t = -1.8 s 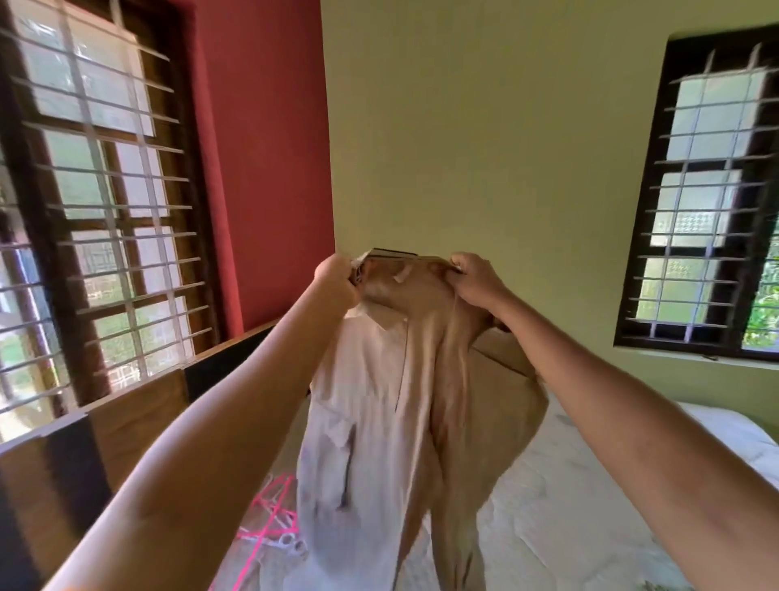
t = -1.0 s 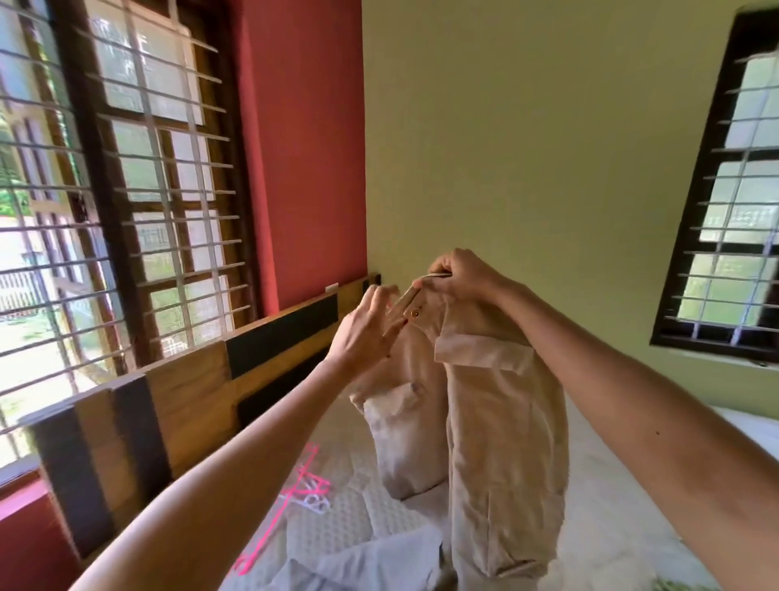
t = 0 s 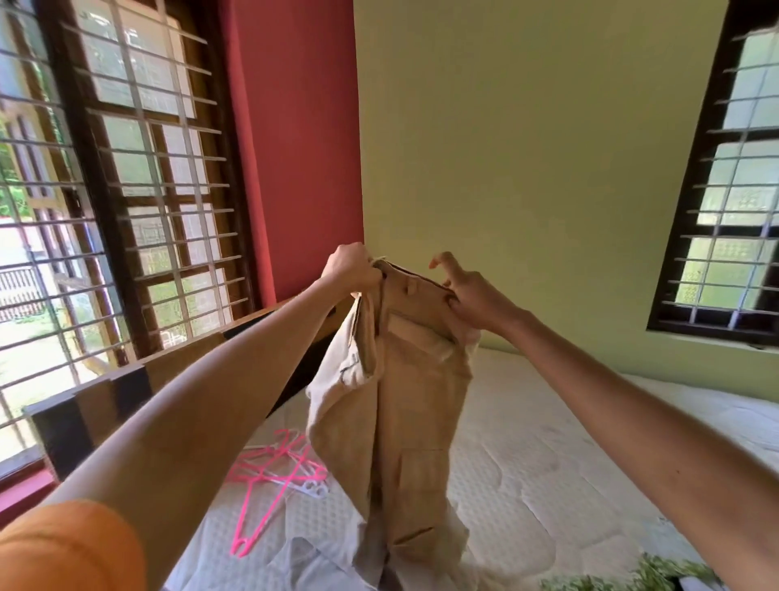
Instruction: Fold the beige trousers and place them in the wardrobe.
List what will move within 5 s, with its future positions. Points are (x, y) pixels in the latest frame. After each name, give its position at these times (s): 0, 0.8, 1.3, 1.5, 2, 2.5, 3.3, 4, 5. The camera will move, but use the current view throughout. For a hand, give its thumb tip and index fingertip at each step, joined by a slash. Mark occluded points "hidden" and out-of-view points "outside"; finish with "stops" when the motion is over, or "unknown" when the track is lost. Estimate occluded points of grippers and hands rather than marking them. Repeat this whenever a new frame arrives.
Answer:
beige trousers: (396, 433) (353, 320) (359, 288) (357, 283) (365, 316) (393, 334) (401, 352) (422, 372) (439, 428)
left hand: (370, 273)/(366, 281) (327, 200)/(314, 187) (335, 131)/(331, 123) (340, 130)/(337, 132) (339, 230)/(346, 240) (366, 249)/(366, 253) (382, 234)/(386, 238) (386, 285)/(388, 283) (377, 445)/(394, 446)
right hand: (448, 294)/(432, 268) (364, 177)/(374, 176) (393, 135)/(413, 103) (386, 126)/(406, 132) (405, 189)/(405, 190) (426, 207)/(421, 209) (458, 260)/(467, 266) (488, 301)/(480, 295) (483, 481)/(486, 478)

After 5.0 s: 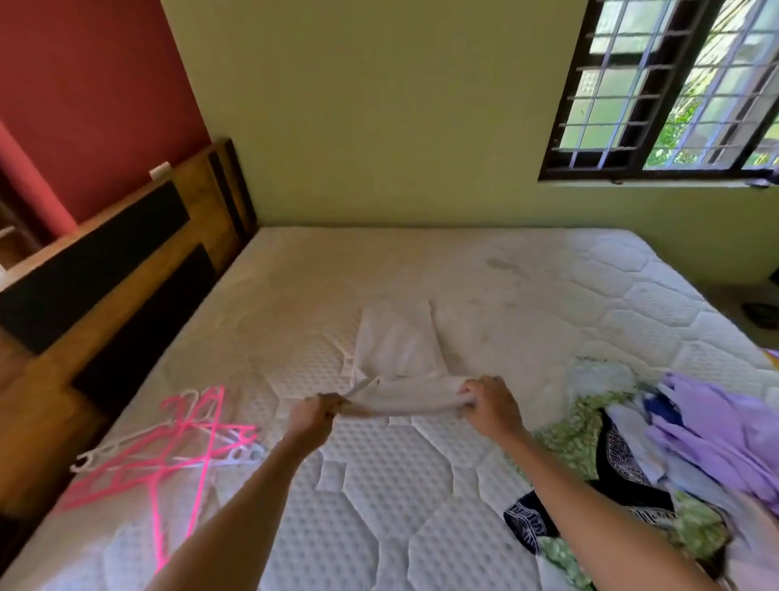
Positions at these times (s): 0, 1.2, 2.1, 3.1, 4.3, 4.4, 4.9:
beige trousers: (399, 363) (393, 452) (396, 462) (394, 475) (392, 488) (393, 488) (391, 494)
left hand: (326, 410)/(347, 401) (358, 549)/(367, 534) (373, 557)/(374, 555) outside/(372, 575) outside/(384, 541) outside/(383, 539) (375, 586)/(396, 535)
right hand: (466, 411)/(466, 404) (437, 560)/(431, 561) (434, 581)/(434, 577) (394, 556)/(418, 561) (407, 590)/(413, 565) (407, 586)/(411, 564) (414, 578)/(410, 539)

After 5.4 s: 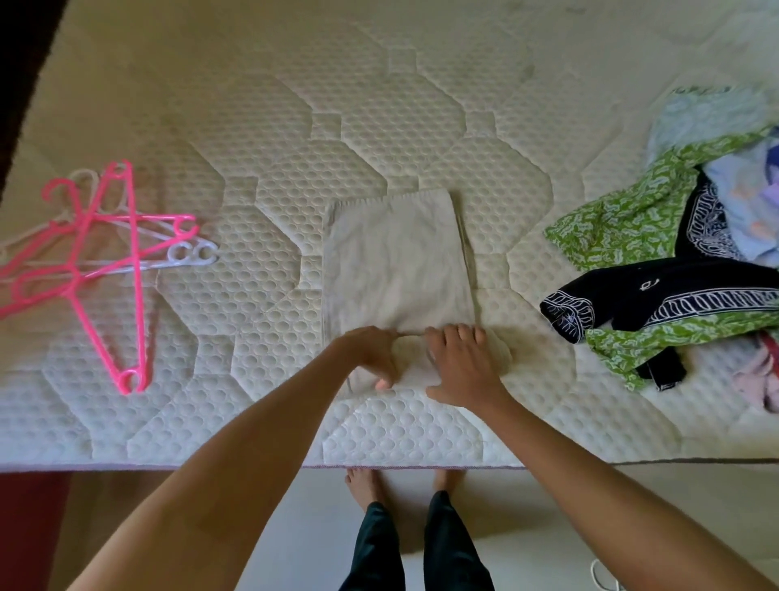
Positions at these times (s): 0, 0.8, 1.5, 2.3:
beige trousers: (402, 299) (401, 323) (403, 336) (401, 344)
left hand: (386, 388)/(402, 340) (391, 403)/(393, 342) (368, 407)/(371, 338) (379, 362)/(396, 321)
right hand: (432, 398)/(434, 341) (409, 390)/(401, 350) (407, 367)/(417, 332) (405, 397)/(412, 331)

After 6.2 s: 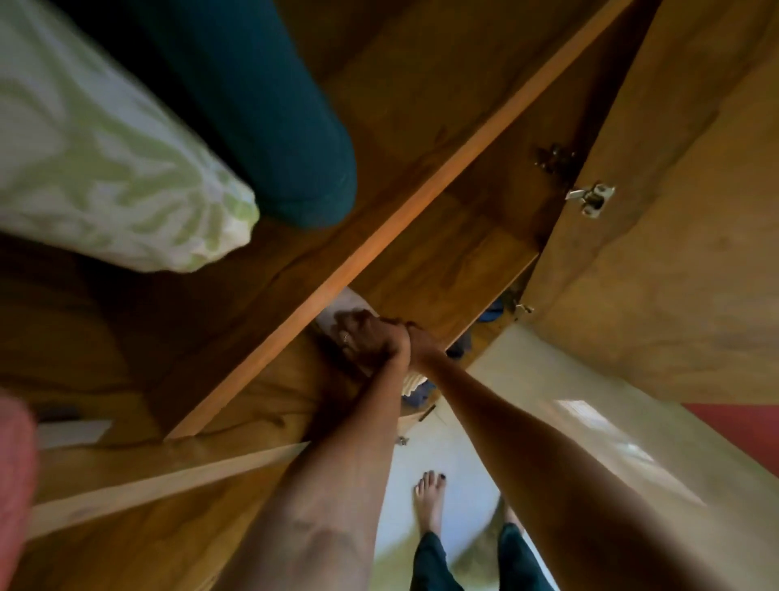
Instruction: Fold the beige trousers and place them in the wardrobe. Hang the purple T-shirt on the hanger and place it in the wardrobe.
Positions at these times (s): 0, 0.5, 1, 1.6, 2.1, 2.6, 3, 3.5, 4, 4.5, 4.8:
beige trousers: (344, 317) (335, 346) (337, 368) hidden hidden hidden hidden hidden hidden hidden hidden
left hand: (387, 322)/(366, 316) (404, 320)/(374, 316) (555, 356)/(535, 333) unknown

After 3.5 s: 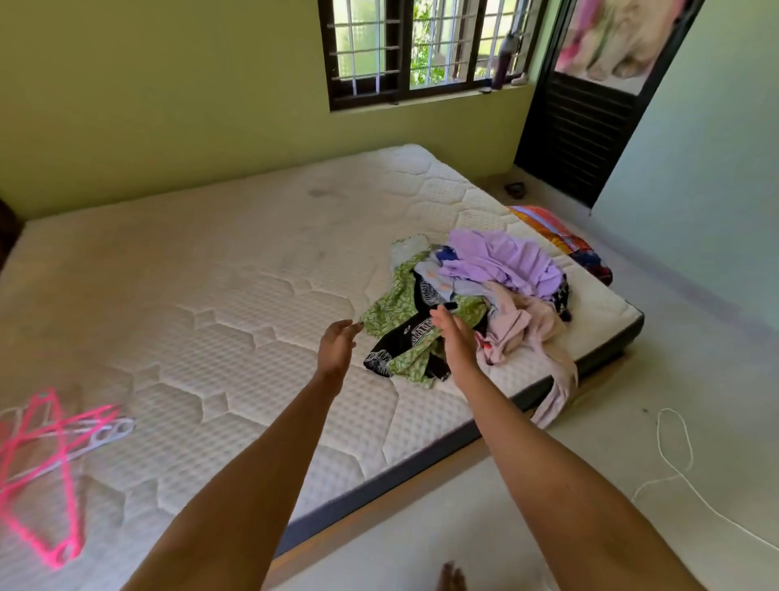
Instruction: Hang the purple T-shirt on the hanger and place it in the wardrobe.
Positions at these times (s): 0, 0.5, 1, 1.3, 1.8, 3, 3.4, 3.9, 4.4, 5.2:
purple T-shirt: (503, 261) (503, 261) (503, 261) (504, 252) (516, 241) (362, 243) (247, 301) (202, 361) (63, 467) (97, 534)
left hand: (359, 325)/(354, 321) (444, 267)/(437, 270) (481, 263)/(474, 267) (506, 262)/(497, 267) (512, 252)/(512, 240) (340, 123)/(339, 127) (107, 183)/(115, 178) outside outside outside
right hand: (438, 309)/(428, 314) (507, 262)/(497, 271) (531, 255)/(527, 263) (506, 272)/(510, 282) (502, 231)/(513, 226) (348, 132)/(342, 140) (189, 118)/(171, 146) outside outside outside

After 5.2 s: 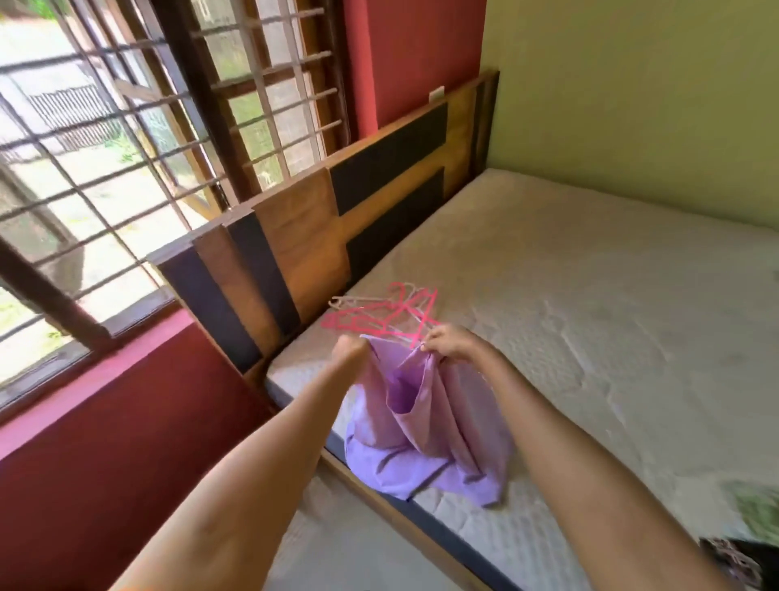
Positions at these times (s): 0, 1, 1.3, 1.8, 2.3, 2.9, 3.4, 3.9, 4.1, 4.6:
purple T-shirt: (426, 433) (399, 381) (406, 376) (393, 369) (438, 278) (432, 242) (433, 209) (438, 195) (430, 202) (417, 194)
pink plastic hanger: (411, 319) (394, 320) (394, 291) (448, 228) (590, 163) (600, 153) (558, 115) (530, 93) (522, 87) (518, 40)
left hand: (366, 349)/(367, 355) (336, 349)/(333, 346) (359, 315)/(358, 326) (417, 269)/(421, 270) (501, 125)/(512, 125) (476, 66)/(468, 76) (532, 30)/(532, 13) outside outside outside
right hand: (423, 353)/(425, 361) (362, 355)/(369, 358) (372, 333)/(373, 329) (421, 269)/(435, 269) (556, 115)/(599, 122) (595, 93)/(632, 138) (562, 39)/(593, 81) (540, 10)/(560, 66) outside/(621, 8) (505, 125)/(507, 138)

